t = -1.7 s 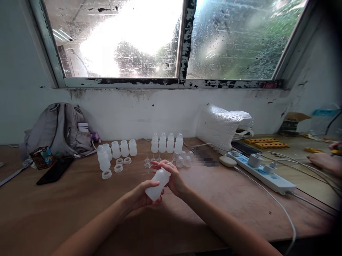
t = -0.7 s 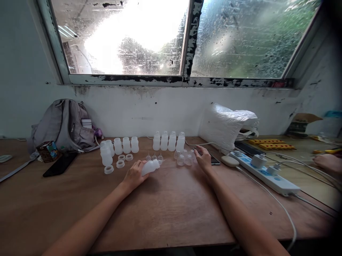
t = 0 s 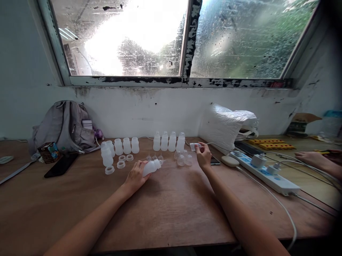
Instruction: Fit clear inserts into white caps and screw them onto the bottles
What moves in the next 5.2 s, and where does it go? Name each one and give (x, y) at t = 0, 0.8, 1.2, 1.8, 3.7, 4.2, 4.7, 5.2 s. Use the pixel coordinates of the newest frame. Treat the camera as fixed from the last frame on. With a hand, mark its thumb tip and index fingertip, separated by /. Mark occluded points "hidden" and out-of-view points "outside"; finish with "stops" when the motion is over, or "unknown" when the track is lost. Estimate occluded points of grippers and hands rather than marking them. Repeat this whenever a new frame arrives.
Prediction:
translucent baby bottle with white collar: (151, 167) (152, 170) (153, 172) (152, 173) (150, 136) (150, 141) (151, 140) (149, 143)
clear dome bottle cover: (194, 147) (165, 169) (165, 172) (162, 172) (150, 128) (150, 135) stops
left hand: (150, 173)/(149, 163) (149, 176)/(152, 166) (148, 176)/(152, 166) (147, 178)/(152, 168) (156, 143)/(150, 139) (155, 147)/(150, 143) (157, 145)/(147, 139) (142, 163)/(141, 153)
right hand: (196, 146)/(198, 144) (166, 161)/(173, 169) (164, 161)/(168, 173) (164, 162)/(165, 175) (173, 160)/(171, 162) (170, 163)/(169, 166) (170, 163)/(170, 164) (166, 163)/(165, 163)

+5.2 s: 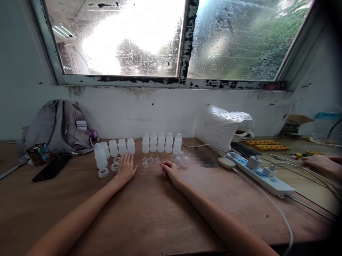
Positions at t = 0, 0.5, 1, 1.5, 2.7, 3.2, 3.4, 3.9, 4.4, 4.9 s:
white screw ring cap: (131, 162) (136, 165) (138, 162) (140, 168) (143, 165) (141, 166) (142, 165) (142, 168) (142, 166) (143, 164)
left hand: (137, 165)/(136, 155) (136, 168)/(137, 164) (138, 166)/(140, 164) (142, 173)/(144, 165) (139, 169)/(142, 164) (139, 167)/(142, 162) (139, 164)/(142, 162) (141, 164)/(142, 167) (140, 164)/(142, 166) (140, 168)/(143, 162)
right hand: (162, 165)/(161, 165) (144, 165)/(146, 163) (144, 167)/(143, 166) (145, 166)/(143, 167) (146, 163)/(145, 159) (145, 167)/(141, 162) (145, 163)/(142, 161) (143, 164)/(142, 165) (143, 165)/(141, 166) (145, 168)/(142, 162)

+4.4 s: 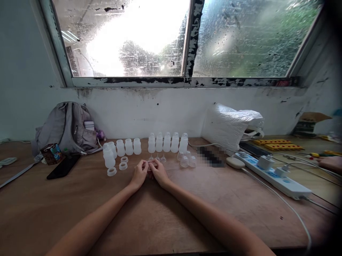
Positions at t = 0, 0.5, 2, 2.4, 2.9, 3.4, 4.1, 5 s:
white screw ring cap: (149, 165) (150, 163) (148, 163) (148, 165) (146, 164) (147, 166) (148, 166) (155, 152)
clear silicone nipple insert: (149, 166) (150, 165) (149, 164) (148, 166) (147, 165) (147, 167) (147, 166) (156, 149)
translucent baby bottle: (137, 146) (137, 146) (137, 146) (137, 146) (137, 146) (137, 146) (138, 146) (153, 166)
left hand: (148, 164)/(149, 165) (148, 167)/(150, 161) (149, 166)/(149, 160) (146, 166)/(148, 162) (145, 163)/(147, 160) (146, 161)/(147, 159) (139, 145)/(138, 140) (159, 167)/(152, 154)
right hand: (150, 164)/(149, 165) (152, 167)/(150, 162) (151, 164)/(152, 162) (150, 167)/(152, 164) (151, 163)/(151, 159) (150, 163)/(151, 163) (153, 159)/(154, 165) (161, 146)/(160, 148)

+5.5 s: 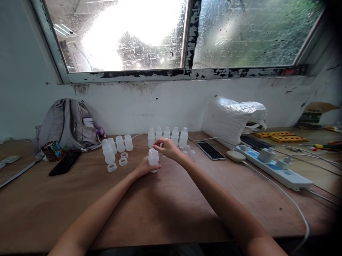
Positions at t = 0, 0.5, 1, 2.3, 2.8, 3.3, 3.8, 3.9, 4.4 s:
white screw ring cap: (153, 152) (153, 152) (153, 153) (157, 146) (159, 147) (159, 149) (155, 149) (151, 149) (150, 150)
clear silicone nipple insert: (153, 149) (153, 149) (153, 150) (157, 143) (159, 143) (160, 145) (156, 146) (151, 147) (150, 146)
left hand: (160, 167)/(158, 162) (160, 167)/(159, 162) (160, 167)/(159, 162) (164, 161)/(162, 157) (164, 161)/(165, 159) (166, 164)/(165, 163) (159, 162)/(156, 153) (158, 160)/(154, 153) (157, 160)/(154, 157)
right hand: (154, 146)/(154, 148) (153, 147)/(153, 148) (151, 147)/(154, 147) (154, 146)/(151, 142) (155, 145)/(150, 143) (154, 149)/(154, 148) (153, 151)/(151, 148) (157, 151)/(155, 147) (185, 156)/(183, 152)

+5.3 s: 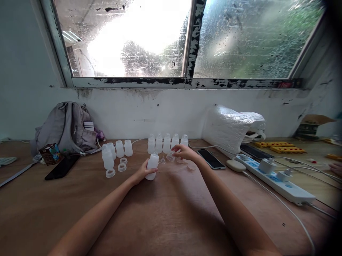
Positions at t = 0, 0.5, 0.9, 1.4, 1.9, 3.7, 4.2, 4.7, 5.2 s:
white screw ring cap: (154, 158) (158, 159) (160, 160) (162, 165) (163, 164) (152, 153) (144, 141) stops
clear silicone nipple insert: (156, 154) (160, 155) (163, 157) (166, 162) (165, 162) (154, 149) (144, 138) stops
translucent baby bottle: (152, 168) (154, 168) (154, 169) (156, 172) (158, 172) (149, 158) (144, 146) stops
clear dome bottle cover: (170, 156) (163, 151) (163, 156) (167, 161) (165, 161) (154, 149) (144, 138) stops
left hand: (158, 169)/(157, 161) (157, 169)/(157, 164) (158, 169)/(158, 164) (160, 174)/(160, 166) (159, 169)/(162, 170) (152, 162)/(147, 154) (148, 149)/(143, 145) unknown
right hand: (172, 155)/(172, 151) (167, 149)/(164, 146) (165, 153)/(162, 150) (166, 143)/(163, 152) (163, 151)/(161, 157) (169, 153)/(164, 158) (165, 155)/(162, 159) (166, 155)/(163, 159) (167, 158)/(165, 158)

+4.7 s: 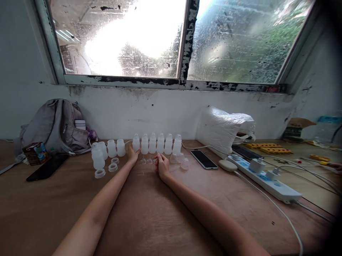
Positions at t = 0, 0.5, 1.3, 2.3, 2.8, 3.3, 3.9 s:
white screw ring cap: (113, 168) (119, 167) (130, 167) (130, 178) (136, 175) stops
clear silicone nipple insert: (141, 173) (141, 173) (138, 170) (133, 177) (138, 175) (135, 174) (135, 175)
right hand: (159, 154)/(155, 158) (160, 158)/(158, 157) (141, 171)/(140, 168) (137, 175)/(134, 172) (140, 167)/(140, 170) (139, 175)/(135, 168) (140, 177)/(136, 170)

